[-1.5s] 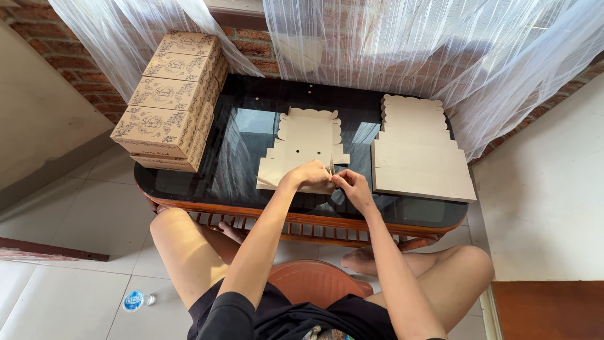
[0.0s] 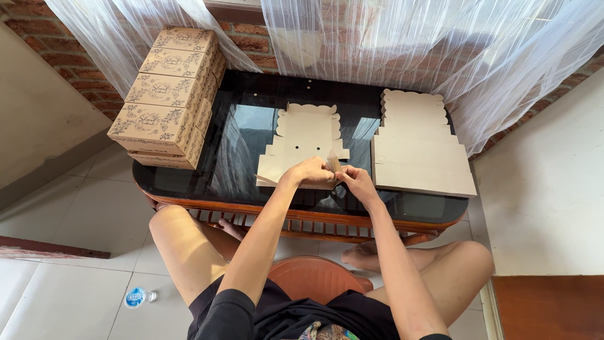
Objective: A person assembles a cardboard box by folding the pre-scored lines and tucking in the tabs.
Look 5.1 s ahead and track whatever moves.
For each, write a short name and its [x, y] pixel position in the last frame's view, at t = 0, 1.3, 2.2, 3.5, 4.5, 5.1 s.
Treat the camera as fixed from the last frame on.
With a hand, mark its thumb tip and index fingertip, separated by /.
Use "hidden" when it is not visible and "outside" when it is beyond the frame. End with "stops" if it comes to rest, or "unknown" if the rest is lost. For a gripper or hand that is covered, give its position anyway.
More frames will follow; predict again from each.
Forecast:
left hand: [331, 179]/[328, 183] [334, 179]/[330, 180] [337, 179]/[333, 180] [252, 164]/[265, 167] [261, 177]/[260, 170] [254, 172]/[253, 161]
right hand: [334, 174]/[338, 182] [339, 172]/[339, 180] [337, 171]/[342, 178] [340, 168]/[338, 169] [279, 175]/[289, 180] [288, 171]/[293, 182]

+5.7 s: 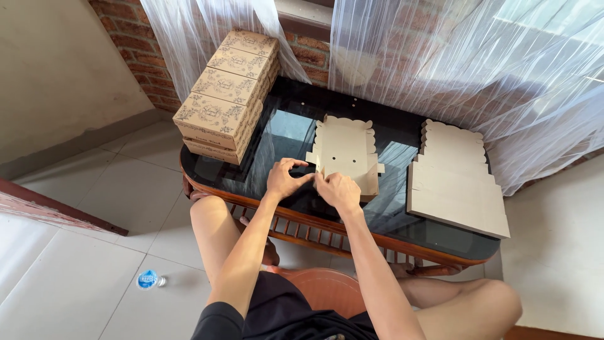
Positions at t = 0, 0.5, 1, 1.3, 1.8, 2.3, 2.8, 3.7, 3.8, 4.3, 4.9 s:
left hand: [312, 176]/[307, 167] [323, 178]/[319, 172] [320, 178]/[318, 176] [323, 183]/[322, 184] [325, 177]/[319, 184] [318, 178]/[317, 184] [320, 180]/[317, 187] [320, 178]/[318, 184] [321, 178]/[319, 184] [328, 173]/[321, 184] [323, 175]/[321, 179]
right hand: [319, 179]/[323, 195] [323, 175]/[322, 180] [327, 182]/[325, 187] [321, 181]/[325, 187] [323, 188]/[324, 189] [323, 185]/[325, 187] [329, 184]/[330, 188] [328, 182]/[327, 186] [328, 184]/[327, 187] [325, 181]/[325, 183] [326, 176]/[332, 186]

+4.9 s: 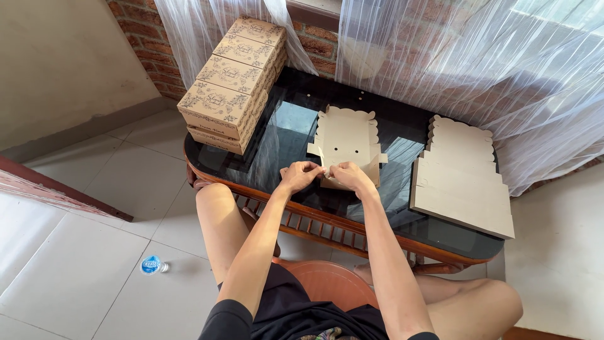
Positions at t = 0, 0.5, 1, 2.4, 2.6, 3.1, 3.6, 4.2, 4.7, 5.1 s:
scalloped cardboard box: [346, 151] [346, 151] [343, 160] [347, 166] [348, 167] [347, 166] [348, 167] [347, 167] [347, 165] [351, 169]
left hand: [326, 168]/[323, 172] [326, 167]/[323, 174] [324, 167]/[317, 173] [358, 177]/[355, 177] [351, 198]/[353, 183] [358, 197]/[362, 176] [362, 201]/[363, 177] [361, 197]/[354, 168] [358, 193]/[363, 171] [356, 198]/[368, 196]
right hand: [329, 170]/[335, 180] [328, 177]/[330, 178] [325, 193]/[329, 190] [379, 179]/[389, 178] [383, 178]/[389, 174] [382, 186]/[373, 177] [381, 179]/[370, 163] [384, 187]/[376, 182] [384, 186]/[379, 171] [385, 185]/[382, 162]

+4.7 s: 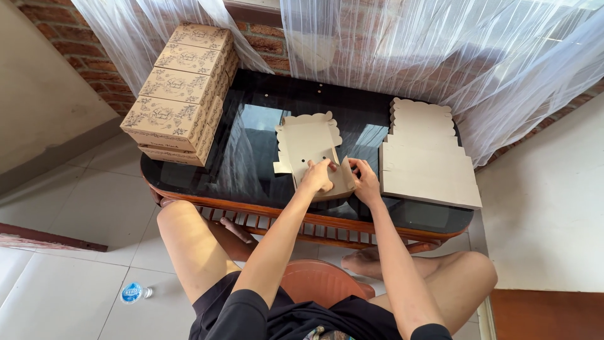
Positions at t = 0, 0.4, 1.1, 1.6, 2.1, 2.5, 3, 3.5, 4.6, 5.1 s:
scalloped cardboard box: [313, 160] [319, 163] [321, 162] [322, 159] [326, 161] stops
left hand: [328, 186]/[331, 163] [327, 191]/[339, 187] [329, 190]/[340, 193] [345, 164]/[339, 180] [352, 159]/[345, 181] [357, 167]/[345, 179] [350, 166]/[343, 171] [351, 165]/[343, 170] [348, 161]/[336, 174] [346, 161]/[335, 173]
right hand: [352, 175]/[346, 161] [354, 174]/[348, 152] [347, 173]/[345, 152] [354, 178]/[349, 152] [358, 177]/[359, 167] [354, 177]/[350, 169] [351, 173]/[349, 178] [356, 173]/[355, 177] [356, 171]/[352, 174] [349, 170]/[346, 175]

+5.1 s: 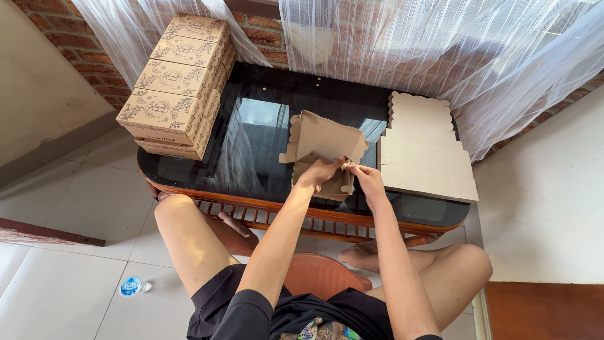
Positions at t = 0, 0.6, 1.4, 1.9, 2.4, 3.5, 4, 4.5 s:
left hand: [344, 156]/[334, 168] [342, 155]/[337, 169] [345, 160]/[335, 168] [350, 163]/[339, 167] [349, 163]/[345, 167] [302, 163]/[280, 160] [294, 169]/[287, 157] [292, 178]/[300, 157]
right hand: [347, 165]/[345, 170] [346, 167]/[343, 172] [355, 166]/[353, 168] [352, 167]/[353, 171] [354, 165]/[357, 172] [355, 159]/[354, 174] [352, 154]/[355, 172] [351, 156]/[352, 172]

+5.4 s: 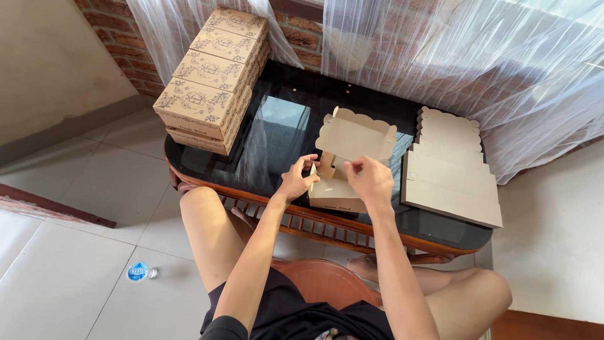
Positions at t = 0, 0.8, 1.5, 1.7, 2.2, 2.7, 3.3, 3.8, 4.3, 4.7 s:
scalloped cardboard box: [345, 168] [348, 162] [351, 164] [351, 165] [351, 170] [352, 177] stops
left hand: [318, 180]/[318, 158] [308, 177]/[313, 170] [312, 167]/[310, 167] [317, 169]/[313, 170] [320, 170]/[316, 172] [317, 169]/[319, 170] [311, 169]/[316, 173] [318, 170]/[320, 175] [317, 172]/[318, 177] [317, 173]/[315, 178]
right hand: [346, 167]/[352, 170] [332, 175]/[336, 179] [330, 178]/[332, 182] [329, 181]/[328, 182] [324, 170]/[328, 176] [319, 174]/[321, 176] stops

